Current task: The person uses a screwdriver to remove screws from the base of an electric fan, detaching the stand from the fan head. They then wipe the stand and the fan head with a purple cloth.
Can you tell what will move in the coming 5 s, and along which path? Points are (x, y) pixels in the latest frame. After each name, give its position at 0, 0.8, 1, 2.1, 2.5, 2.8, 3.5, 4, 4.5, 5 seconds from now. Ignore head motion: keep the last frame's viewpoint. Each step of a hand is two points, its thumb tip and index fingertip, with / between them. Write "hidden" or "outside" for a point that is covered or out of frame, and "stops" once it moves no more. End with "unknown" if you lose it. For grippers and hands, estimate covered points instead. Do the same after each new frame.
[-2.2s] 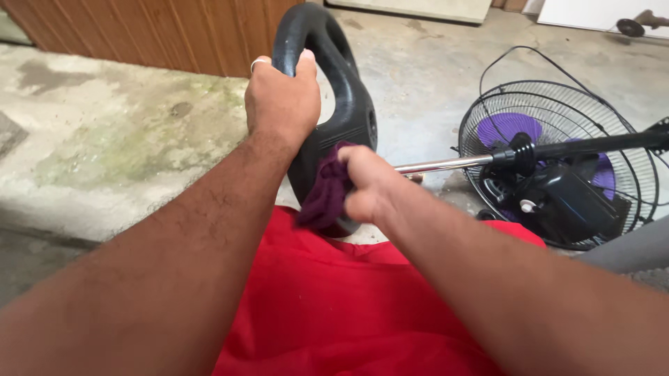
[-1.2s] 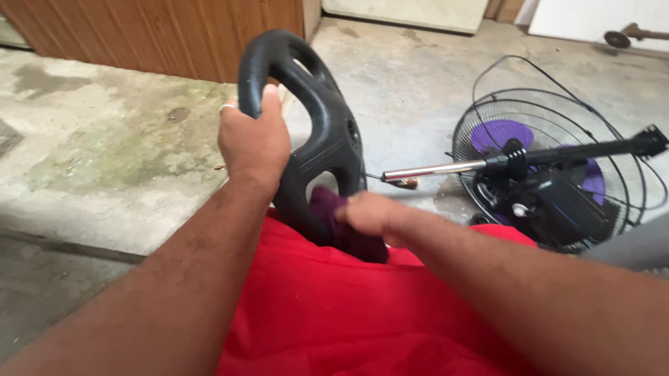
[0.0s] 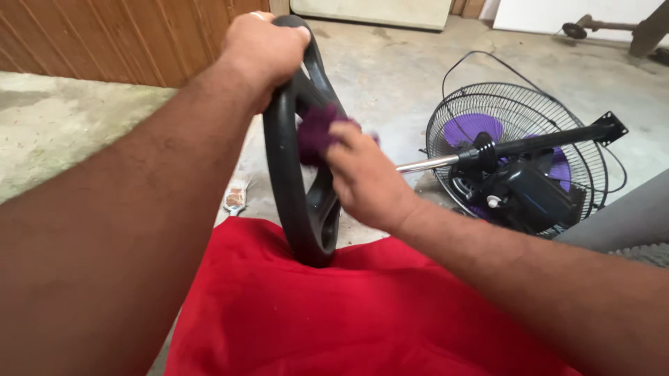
black round plastic fan base: (303, 144) (312, 142) (315, 145) (311, 144) (302, 148) (302, 147) (306, 147) (313, 144) (316, 148) (305, 124)
purple cloth: (322, 136) (323, 149) (317, 188) (301, 225) (317, 152) (331, 155) (335, 134) (334, 222) (335, 214) (336, 179)
left hand: (306, 34)/(298, 35) (322, 42)/(305, 26) (324, 43)/(300, 19) (308, 49)/(292, 31) (301, 46)/(287, 34) (300, 39)/(288, 33) (281, 37)/(296, 42) (279, 32)/(291, 39) (306, 33)/(302, 64) (296, 82)/(281, 73)
right hand: (338, 173)/(315, 145) (336, 175)/(309, 156) (331, 201)/(307, 193) (316, 206)/(290, 194) (338, 168)/(317, 142) (346, 151)/(326, 143) (333, 123)/(312, 118) (342, 207)/(326, 189) (342, 228)/(329, 216) (346, 167)/(332, 170)

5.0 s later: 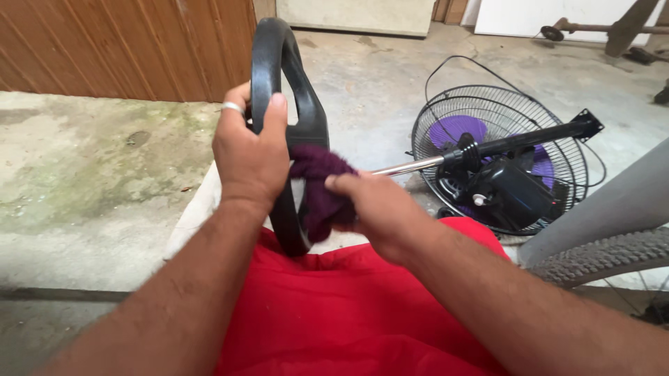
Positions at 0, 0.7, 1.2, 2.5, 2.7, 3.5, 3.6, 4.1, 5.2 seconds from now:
black round plastic fan base: (291, 138) (276, 162) (306, 162) (319, 168) (318, 166) (320, 167) (323, 166) (318, 166) (302, 169)
purple cloth: (322, 190) (311, 201) (323, 148) (350, 106) (352, 109) (352, 94) (352, 70) (349, 144) (322, 98)
left hand: (280, 97)/(265, 89) (268, 39)/(261, 67) (313, 52)/(304, 74) (327, 63)/(305, 76) (330, 66)/(308, 76) (328, 58)/(307, 71) (326, 56)/(306, 73) (319, 58)/(299, 78) (271, 51)/(268, 77)
right hand: (331, 178)/(318, 182) (302, 186)/(294, 184) (338, 172)/(309, 152) (337, 93)/(333, 91) (347, 100)/(338, 91) (337, 111)/(348, 89) (333, 101)/(346, 83) (335, 157)/(338, 156) (317, 125)/(322, 118)

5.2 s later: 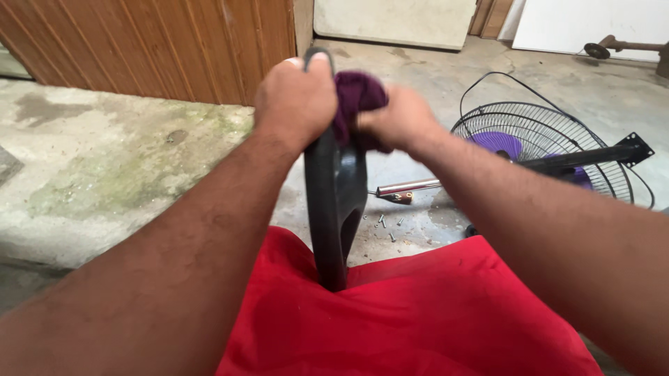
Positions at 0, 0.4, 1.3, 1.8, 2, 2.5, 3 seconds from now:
black round plastic fan base: (334, 171) (316, 170) (328, 163) (339, 170) (330, 171) (312, 178) (328, 150)
purple cloth: (359, 102) (377, 177) (353, 185) (360, 136) (351, 148) (327, 164) (336, 228)
left hand: (315, 55)/(309, 79) (286, 58)/(287, 82) (310, 41)/(317, 69) (314, 38)/(325, 75) (297, 42)/(328, 80) (303, 37)/(307, 68) (305, 48)/(283, 79)
right hand: (352, 129)/(357, 122) (367, 159)/(369, 158) (343, 148)/(329, 156) (353, 94)/(322, 120) (330, 133)/(313, 155) (295, 212)/(297, 171) (323, 264)/(312, 221)

